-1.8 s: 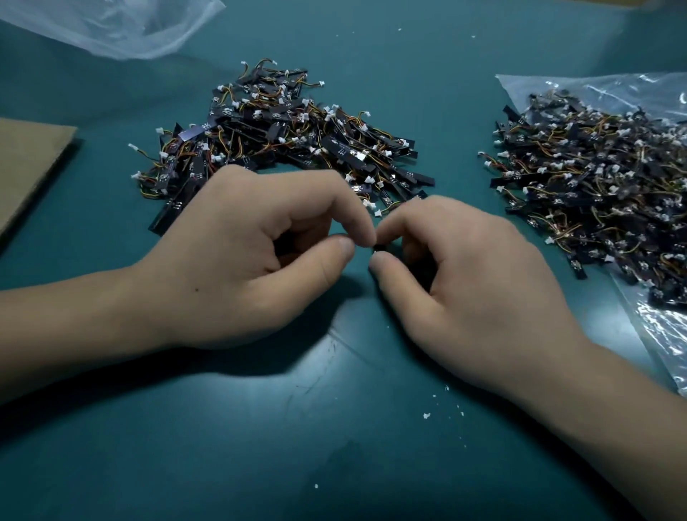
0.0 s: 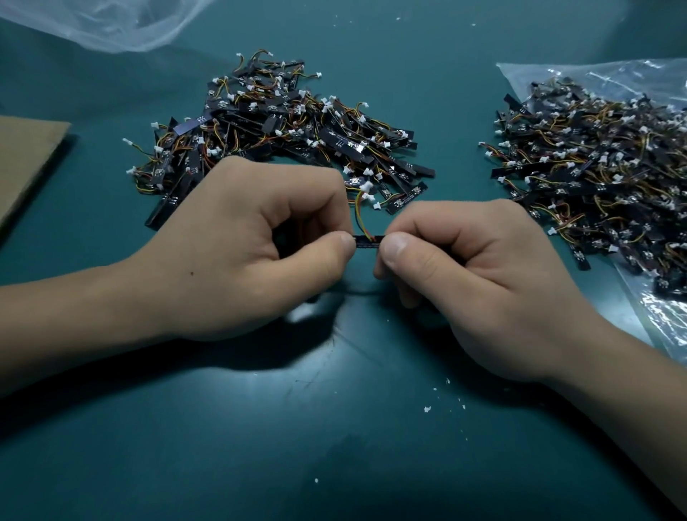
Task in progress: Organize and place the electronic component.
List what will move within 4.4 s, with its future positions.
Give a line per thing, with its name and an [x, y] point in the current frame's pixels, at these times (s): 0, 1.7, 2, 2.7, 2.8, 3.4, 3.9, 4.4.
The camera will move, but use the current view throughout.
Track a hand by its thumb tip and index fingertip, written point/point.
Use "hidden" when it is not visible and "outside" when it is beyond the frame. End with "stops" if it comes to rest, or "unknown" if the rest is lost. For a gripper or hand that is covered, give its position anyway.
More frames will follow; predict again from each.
black circuit strip with wire and white plug: [367, 241] [364, 260] [365, 262] [366, 265] [365, 266] [362, 267] [361, 262] hidden
left hand: [346, 242]/[341, 234] [353, 248]/[331, 255] [347, 257]/[321, 265] [335, 261]/[315, 270] [333, 259]/[317, 270] [332, 267]/[316, 272] [330, 258]/[320, 269] [320, 217]/[331, 183]
right hand: [385, 240]/[386, 283] [380, 263]/[395, 300] [382, 262]/[407, 298] [378, 268]/[403, 301] [380, 269]/[408, 301] [382, 271]/[410, 297] [379, 269]/[405, 298] [485, 144]/[454, 162]

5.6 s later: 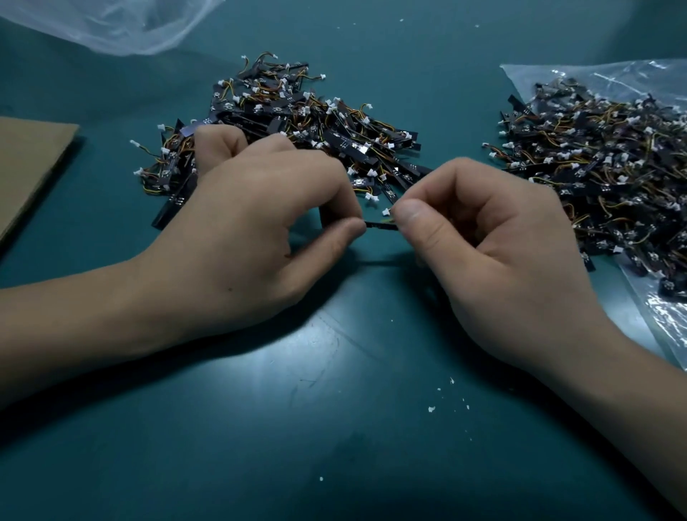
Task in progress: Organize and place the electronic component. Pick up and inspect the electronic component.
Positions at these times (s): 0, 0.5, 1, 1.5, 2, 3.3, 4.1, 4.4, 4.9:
black circuit strip with wire and white plug: [378, 226] [380, 227] [382, 228] [377, 239] [372, 238] [372, 238] [373, 245] [371, 248] [485, 106]

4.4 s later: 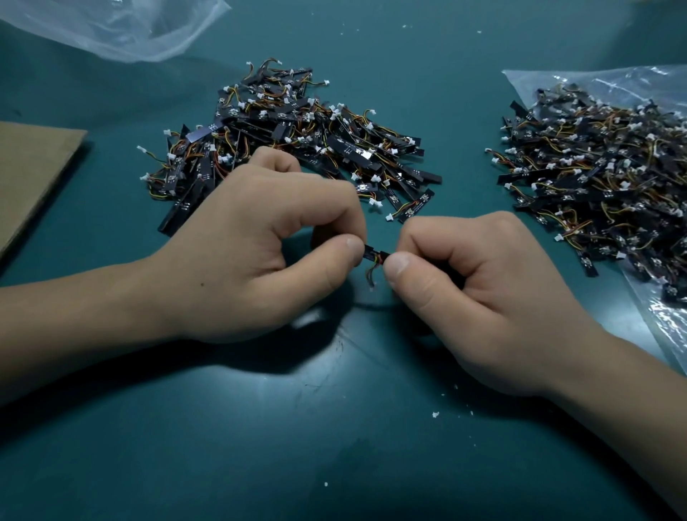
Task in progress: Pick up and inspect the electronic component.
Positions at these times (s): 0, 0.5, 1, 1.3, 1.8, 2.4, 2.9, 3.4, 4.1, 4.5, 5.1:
black circuit strip with wire and white plug: [376, 255] [489, 117] hidden hidden hidden hidden hidden hidden hidden hidden hidden
black circuit strip with wire and white plug: [415, 206] [415, 206] [394, 230] [383, 241] [395, 260] [374, 262] [386, 225] [372, 262] [382, 241] [385, 249] [372, 262]
left hand: [358, 235]/[346, 257] [348, 210]/[372, 177] [355, 239]/[370, 240] [383, 255]/[368, 239] [404, 291]/[396, 260] [390, 277]/[369, 268] [359, 225]/[370, 230] [373, 226]/[375, 188] [359, 230]/[355, 251] [361, 255]/[349, 274] [343, 258]/[324, 278]
right hand: [387, 257]/[422, 302] [495, 147]/[473, 221] [395, 240]/[373, 231] [398, 235]/[376, 227] [403, 241]/[383, 228] [381, 255]/[357, 228] [389, 213]/[404, 221] [380, 246]/[397, 274] [393, 246]/[387, 286] [397, 259]/[390, 292] [390, 265]/[417, 294]

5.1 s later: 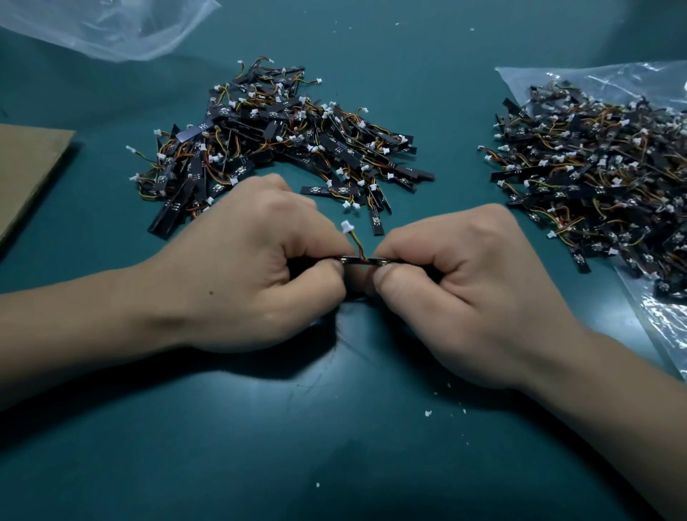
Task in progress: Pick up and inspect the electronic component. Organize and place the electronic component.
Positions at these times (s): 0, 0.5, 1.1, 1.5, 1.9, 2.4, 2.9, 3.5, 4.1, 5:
black circuit strip with wire and white plug: [364, 261] [359, 259] [362, 235] [372, 231] [370, 232] [402, 273] [398, 257] [400, 249] [398, 262] hidden
black circuit strip with wire and white plug: [375, 216] [375, 216] [375, 216] [375, 216] [375, 216] [375, 216] [375, 216] [375, 216] [375, 216] [380, 241]
left hand: [335, 257]/[316, 278] [329, 264]/[320, 279] [340, 231]/[294, 255] [344, 227]/[314, 252] [342, 231]/[318, 260] [387, 260]/[344, 290] [379, 246]/[334, 279] [370, 237]/[340, 278] [374, 256]/[344, 293] [395, 246]/[377, 245]
right hand: [382, 265]/[409, 293] [376, 263]/[405, 290] [378, 237]/[400, 266] [388, 236]/[408, 267] [384, 237]/[399, 270] [415, 270]/[439, 307] [413, 255]/[410, 297] [420, 247]/[415, 298] [415, 263]/[420, 308] [392, 267]/[385, 240]

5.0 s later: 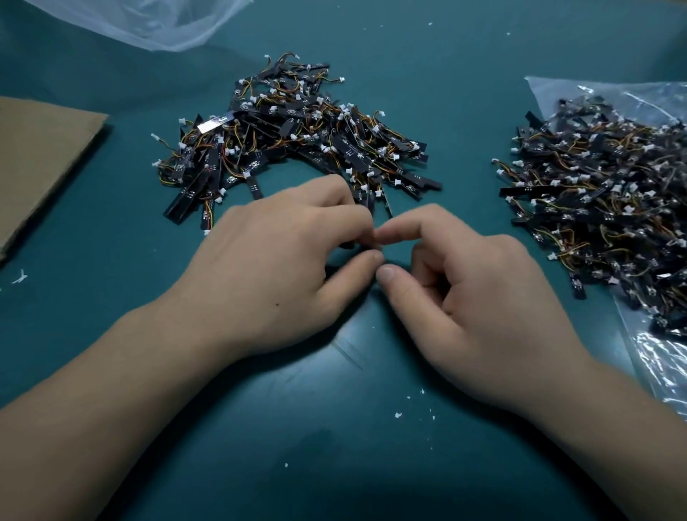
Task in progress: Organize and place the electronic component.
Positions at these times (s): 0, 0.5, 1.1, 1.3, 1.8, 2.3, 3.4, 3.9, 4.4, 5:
black circuit strip with wire and white plug: [376, 246] [371, 246] [381, 241] [390, 238] [411, 252] [447, 250] [448, 252] [404, 227] [399, 211] [392, 231]
left hand: [387, 253]/[372, 249] [359, 237]/[373, 211] [357, 232]/[379, 226] [377, 249]/[378, 248] [405, 270]/[412, 255] [446, 266]/[432, 252] [434, 270]/[403, 289] [391, 237]/[375, 249] [383, 214]/[376, 221] [372, 224]/[372, 238]
right hand: [383, 272]/[380, 246] [369, 279]/[378, 246] [381, 245]/[394, 245] [383, 245]/[400, 250] [415, 268]/[429, 268] [443, 247]/[443, 268] [453, 244]/[455, 263] [417, 220]/[422, 234] [423, 180]/[418, 243] [407, 221]/[408, 241]

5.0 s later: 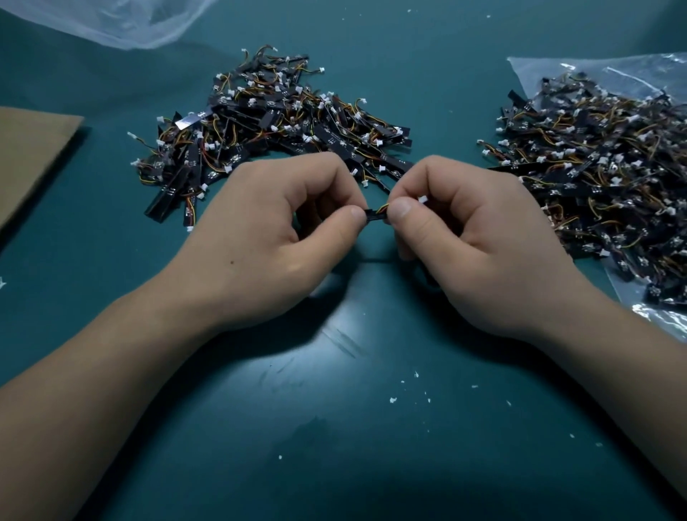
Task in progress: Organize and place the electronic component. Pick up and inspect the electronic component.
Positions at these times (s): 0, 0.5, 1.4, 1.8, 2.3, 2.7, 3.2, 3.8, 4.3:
black circuit strip with wire and white plug: [377, 214] [381, 239] [383, 241] hidden hidden hidden hidden hidden hidden
black circuit strip with wire and white plug: hidden hidden hidden hidden [352, 201] [369, 181] [385, 179] [373, 201] [380, 215]
left hand: [356, 209]/[357, 223] [364, 229]/[359, 246] [367, 226]/[368, 241] [340, 209]/[359, 191] [332, 196]/[349, 178] [319, 171]/[345, 159] [333, 176]/[347, 206] [361, 200]/[367, 206] [355, 205]/[351, 228]
right hand: [392, 203]/[394, 224] [388, 241]/[410, 253] [386, 249]/[445, 266] [435, 144]/[443, 94] [378, 219]/[375, 206] [396, 170]/[393, 225] [408, 160]/[400, 219] [382, 209]/[383, 244] [394, 207]/[393, 242]

